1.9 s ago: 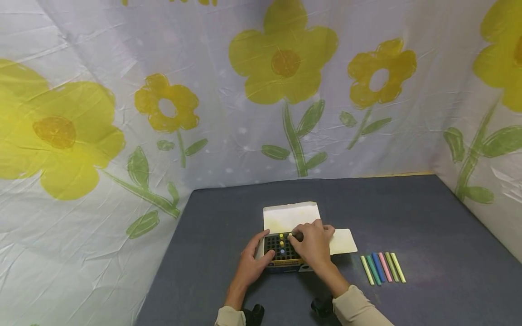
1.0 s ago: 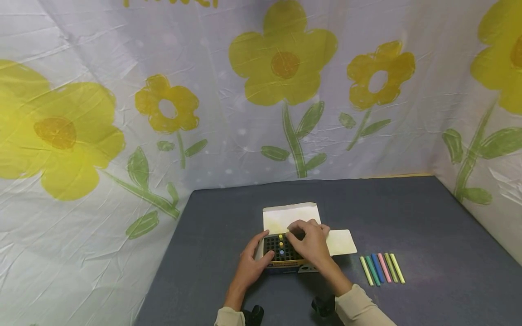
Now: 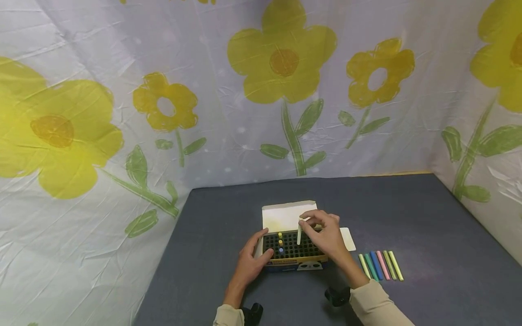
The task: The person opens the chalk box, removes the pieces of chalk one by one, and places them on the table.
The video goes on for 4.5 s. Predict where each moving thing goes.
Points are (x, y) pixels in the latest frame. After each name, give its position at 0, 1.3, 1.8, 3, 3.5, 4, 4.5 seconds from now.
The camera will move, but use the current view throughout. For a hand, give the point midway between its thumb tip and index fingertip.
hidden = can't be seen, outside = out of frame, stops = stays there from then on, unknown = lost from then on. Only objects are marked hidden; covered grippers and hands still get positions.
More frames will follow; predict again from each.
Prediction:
pale green chalk stick: (299, 233) (356, 239) (379, 248) (406, 265) stops
right hand: (296, 220) (349, 227) (371, 233) (391, 250) (379, 234) (348, 227) (319, 232)

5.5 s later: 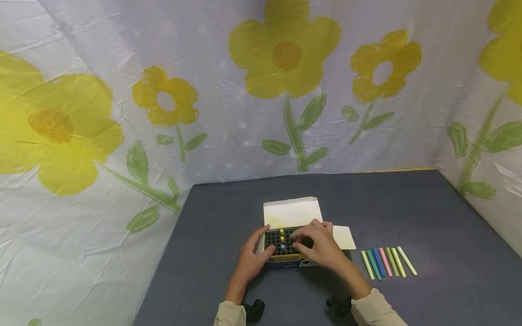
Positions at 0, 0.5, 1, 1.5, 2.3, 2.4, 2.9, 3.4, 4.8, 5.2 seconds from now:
light blue chalk stick: (282, 247) (283, 248) (283, 248) (282, 247) (285, 241) (287, 239) (312, 238) (343, 234) (410, 254) (413, 258)
right hand: (287, 241) (278, 246) (276, 248) (276, 247) (279, 234) (282, 232) (307, 225) (337, 221) (396, 239) (399, 243)

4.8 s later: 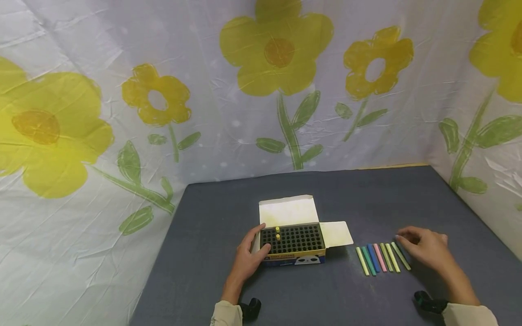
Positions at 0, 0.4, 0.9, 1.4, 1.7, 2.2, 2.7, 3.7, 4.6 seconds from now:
right hand: (390, 235) (394, 239) (394, 240) (384, 227) (363, 224) (328, 220) (293, 225) (273, 238) (270, 234)

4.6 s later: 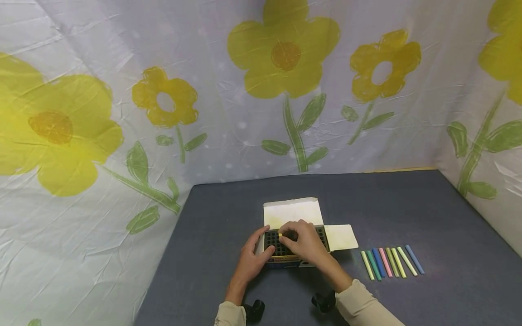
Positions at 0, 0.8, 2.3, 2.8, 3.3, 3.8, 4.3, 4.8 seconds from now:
orange chalk stick: (281, 236) (285, 233) (366, 235) (403, 244) (419, 253) (422, 258) stops
right hand: (274, 236) (280, 223) (357, 222) (390, 229) (405, 238) (406, 242) (406, 242) (392, 236)

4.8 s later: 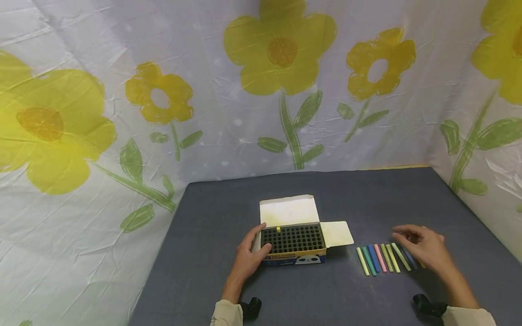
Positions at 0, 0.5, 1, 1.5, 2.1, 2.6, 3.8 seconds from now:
right hand: (386, 233) (365, 231) (340, 227) (310, 225) (278, 230) (274, 230) (272, 230)

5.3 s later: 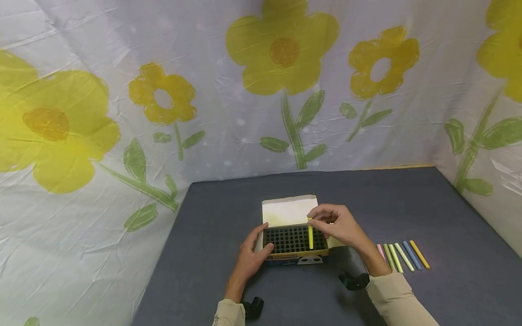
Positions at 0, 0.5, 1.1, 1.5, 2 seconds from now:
bright yellow chalk stick: (311, 234) (343, 236) (384, 244) (409, 243) (429, 253)
right hand: (306, 221) (336, 222) (376, 228) (398, 228) (413, 236)

